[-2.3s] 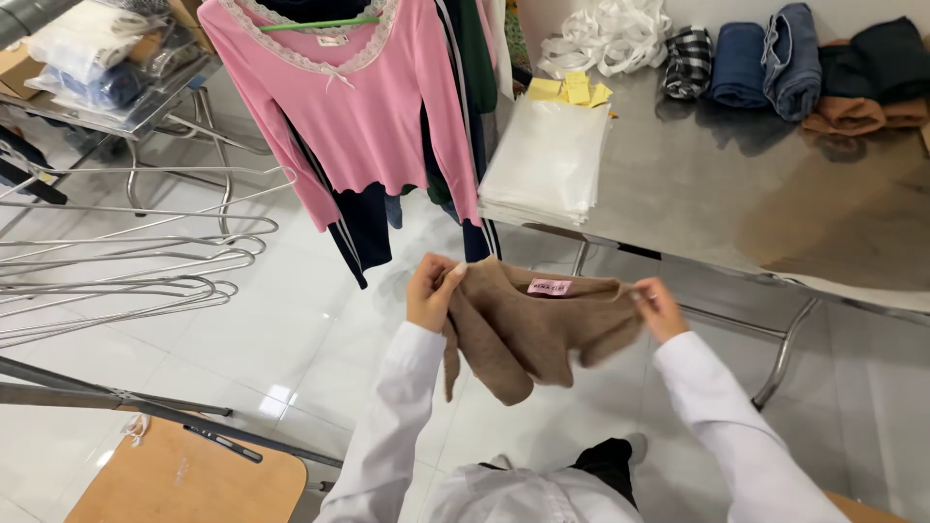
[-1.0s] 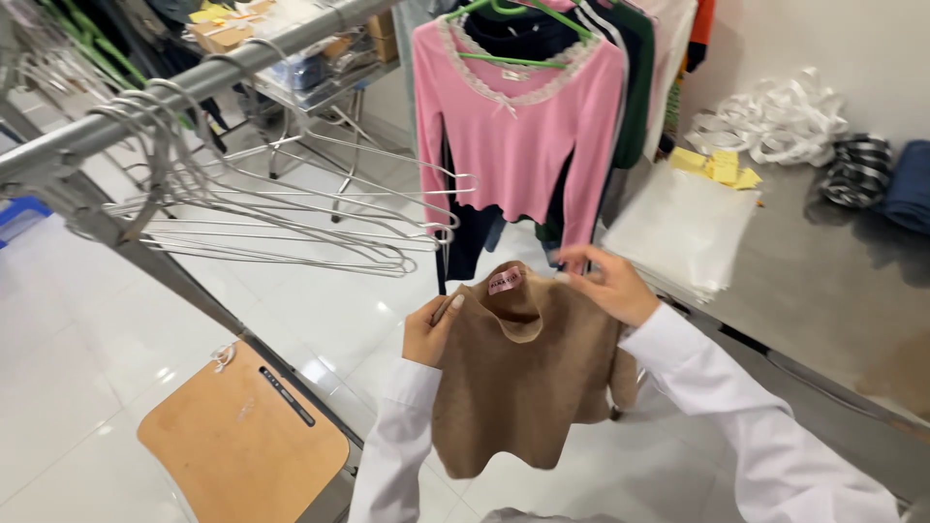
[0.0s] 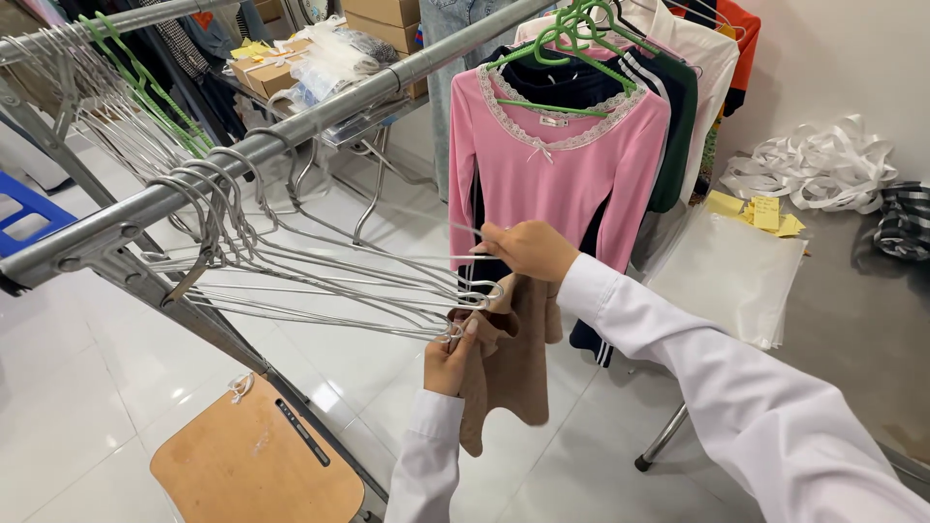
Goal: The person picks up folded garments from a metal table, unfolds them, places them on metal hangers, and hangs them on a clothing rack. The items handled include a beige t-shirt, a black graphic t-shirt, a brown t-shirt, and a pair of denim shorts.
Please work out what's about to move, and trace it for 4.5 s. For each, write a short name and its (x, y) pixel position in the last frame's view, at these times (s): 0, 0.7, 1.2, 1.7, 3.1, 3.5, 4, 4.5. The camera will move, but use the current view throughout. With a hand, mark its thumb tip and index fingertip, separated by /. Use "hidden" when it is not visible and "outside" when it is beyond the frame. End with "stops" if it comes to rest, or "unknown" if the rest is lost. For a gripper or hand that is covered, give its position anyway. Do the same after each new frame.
beige t-shirt: (506, 349) (591, 401) (575, 426) (585, 444) (663, 458) (613, 431) (603, 365) (552, 211)
metal wire hanger: (392, 221) (658, 210) (723, 369) (731, 413) (745, 399) (667, 355) (619, 259) (580, 98)
left hand: (471, 332)/(471, 327) (546, 324)/(545, 337) (624, 369)/(615, 378) (641, 386)/(635, 396) (654, 388)/(641, 387) (583, 346)/(572, 344) (568, 309)/(566, 303) (558, 194)/(558, 192)
right hand: (483, 246)/(493, 240) (717, 345)/(713, 354) (760, 374)/(732, 392) (743, 391)/(749, 428) (780, 434)/(766, 395) (767, 432)/(774, 437) (696, 327)/(707, 347) (643, 157)/(651, 174)

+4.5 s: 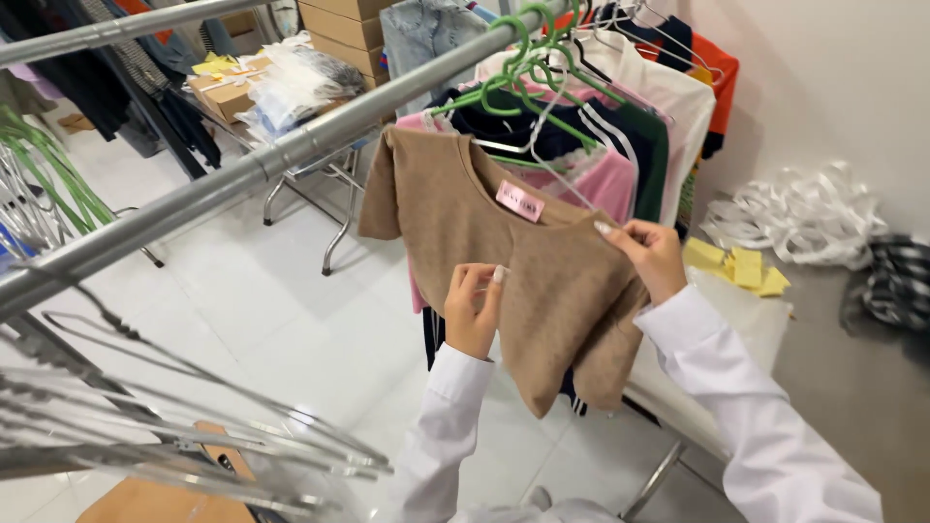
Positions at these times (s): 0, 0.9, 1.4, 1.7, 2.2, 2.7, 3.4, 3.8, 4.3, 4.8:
beige t-shirt: (516, 261) (489, 243) (480, 250) stops
metal wire hanger: (529, 160) (479, 124) (508, 136) (508, 136) hidden hidden hidden hidden hidden hidden
left hand: (500, 275)/(502, 272) (496, 272)/(500, 272) (515, 399)/(524, 399) (562, 453)/(574, 456) (795, 495)/(804, 507) outside outside outside outside outside
right hand: (604, 228)/(613, 248) (598, 218)/(609, 202) (701, 442)/(700, 437) outside outside outside outside outside outside outside

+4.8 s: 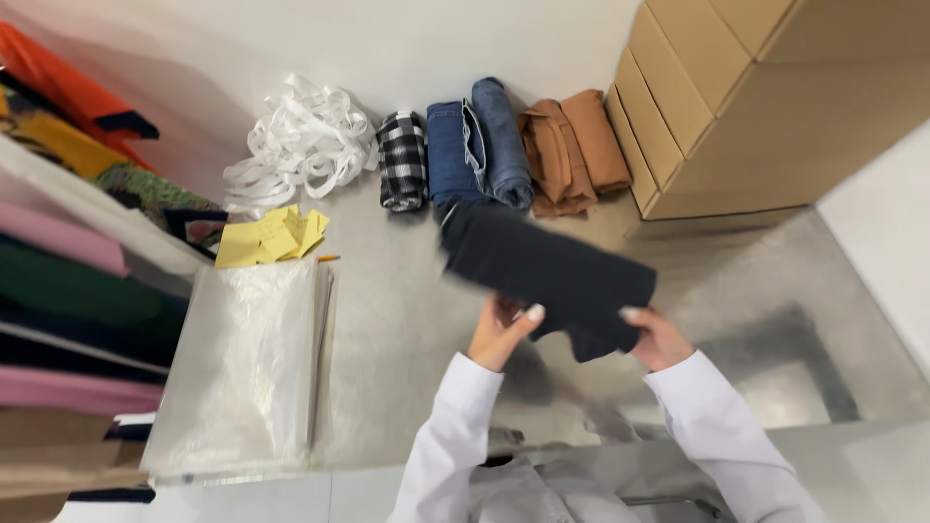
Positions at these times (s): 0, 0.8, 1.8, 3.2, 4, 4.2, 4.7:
black graphic t-shirt: (549, 276) (488, 456) outside outside outside outside outside
left hand: (541, 315)/(518, 277) (452, 472)/(468, 445) outside outside outside outside outside
right hand: (620, 310)/(617, 291) (493, 485)/(508, 417) outside outside outside outside outside

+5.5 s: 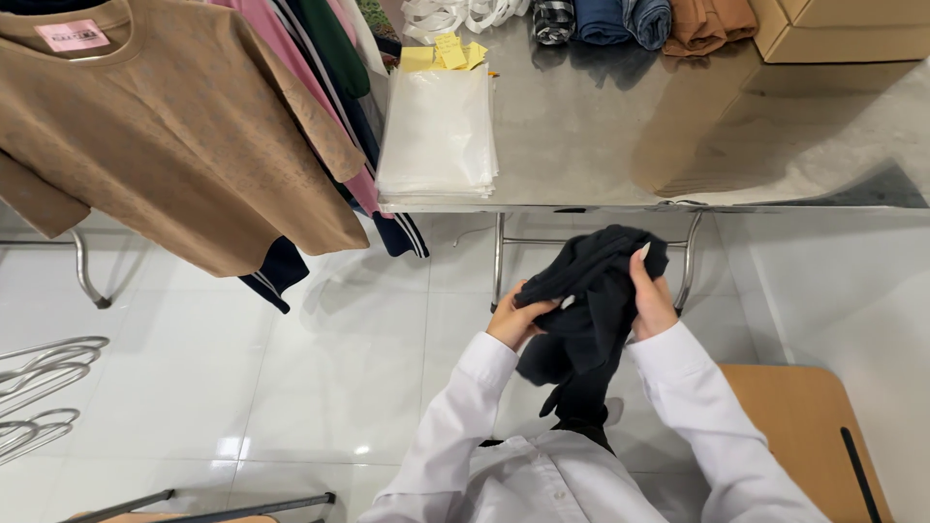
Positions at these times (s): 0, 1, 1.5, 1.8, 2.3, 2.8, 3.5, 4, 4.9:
black graphic t-shirt: (589, 305) (548, 274) (538, 300) (583, 318) (566, 327) (553, 321) (545, 335) stops
left hand: (562, 302)/(547, 295) (503, 259)/(481, 278) (514, 281)/(487, 249) (568, 293)/(550, 294) (496, 287)/(496, 272) (490, 258)/(491, 248) (550, 277)/(526, 280) (552, 269)/(547, 271) (445, 295)/(445, 290)
right hand: (633, 244)/(627, 245) (618, 251)/(619, 236) (571, 254)/(560, 253) (571, 269)/(568, 263) (626, 265)/(624, 268) (595, 302)/(592, 296) (542, 281)/(555, 284) (540, 288)/(549, 277) (633, 239)/(632, 234)

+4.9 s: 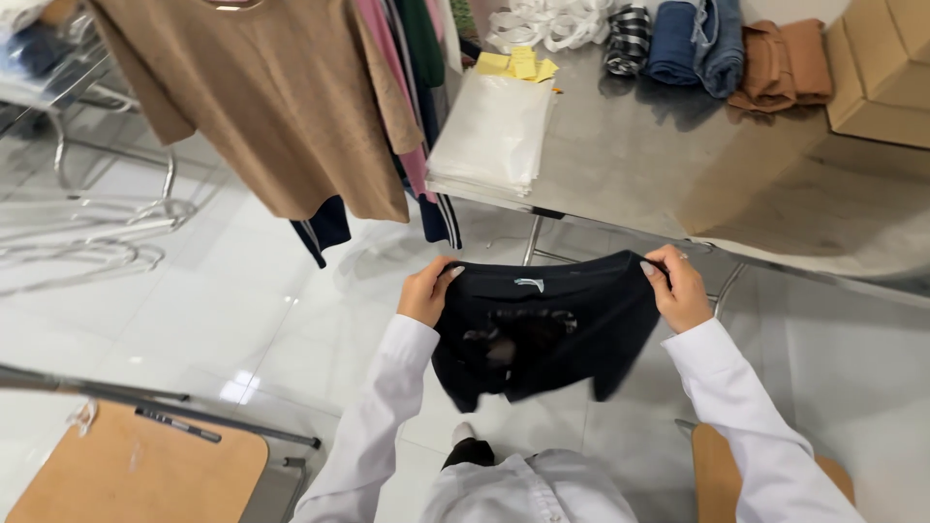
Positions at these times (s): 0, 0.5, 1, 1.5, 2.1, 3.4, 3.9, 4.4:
black graphic t-shirt: (541, 331) (481, 374) (326, 363) (226, 341) (214, 364) (406, 357) (479, 364) (498, 383)
metal wire hanger: hidden hidden hidden (56, 205) (47, 194) (518, 248) (601, 277) (573, 324)
left hand: (457, 271)/(458, 267) (377, 315)/(371, 315) (225, 311)/(242, 318) (183, 303)/(201, 313) (179, 304)/(197, 310) (430, 274)/(431, 290) (490, 294)/(486, 299) (530, 312)/(530, 321)
right hand: (645, 263)/(646, 259) (584, 279)/(577, 285) (389, 247)/(380, 239) (213, 208)/(213, 206) (194, 227)/(226, 230) (537, 282)/(540, 279) (640, 264)/(630, 297) (590, 291)/(586, 333)

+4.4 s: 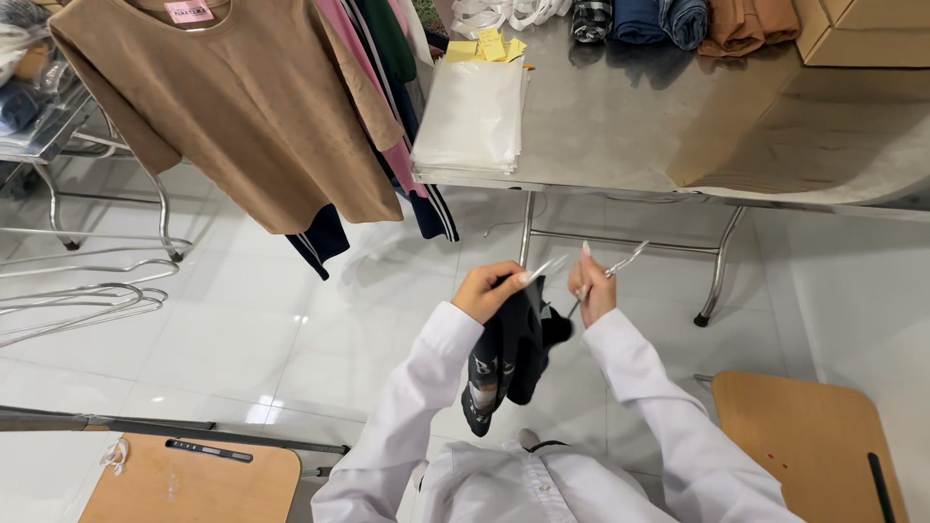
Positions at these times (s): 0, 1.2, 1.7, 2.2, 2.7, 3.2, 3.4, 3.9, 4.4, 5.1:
black graphic t-shirt: (509, 349) (560, 314) (540, 324) (510, 310) (501, 306) (449, 300) (411, 267) (206, 131) (203, 113) (225, 121)
metal wire hanger: (574, 283) (581, 252) (553, 240) (494, 227) (509, 232) (417, 202) (361, 173) (192, 4) outside (136, 1)
left hand: (529, 275)/(531, 284) (493, 257)/(480, 260) (480, 260)/(464, 259) (422, 255)/(406, 258) (433, 258)/(414, 257) (373, 222)/(347, 206) (317, 187)/(303, 182) (203, 113)/(200, 109) (205, 117)/(210, 119) (270, 117)/(274, 120)
right hand: (586, 248)/(587, 289) (578, 216)/(581, 235) (579, 253)/(576, 220) (668, 249)/(670, 238) (604, 238)/(604, 234) (520, 200)/(521, 191) (472, 171)/(471, 157) (321, 35)/(325, 20) (277, 28)/(278, 18) (339, 31)/(336, 46)

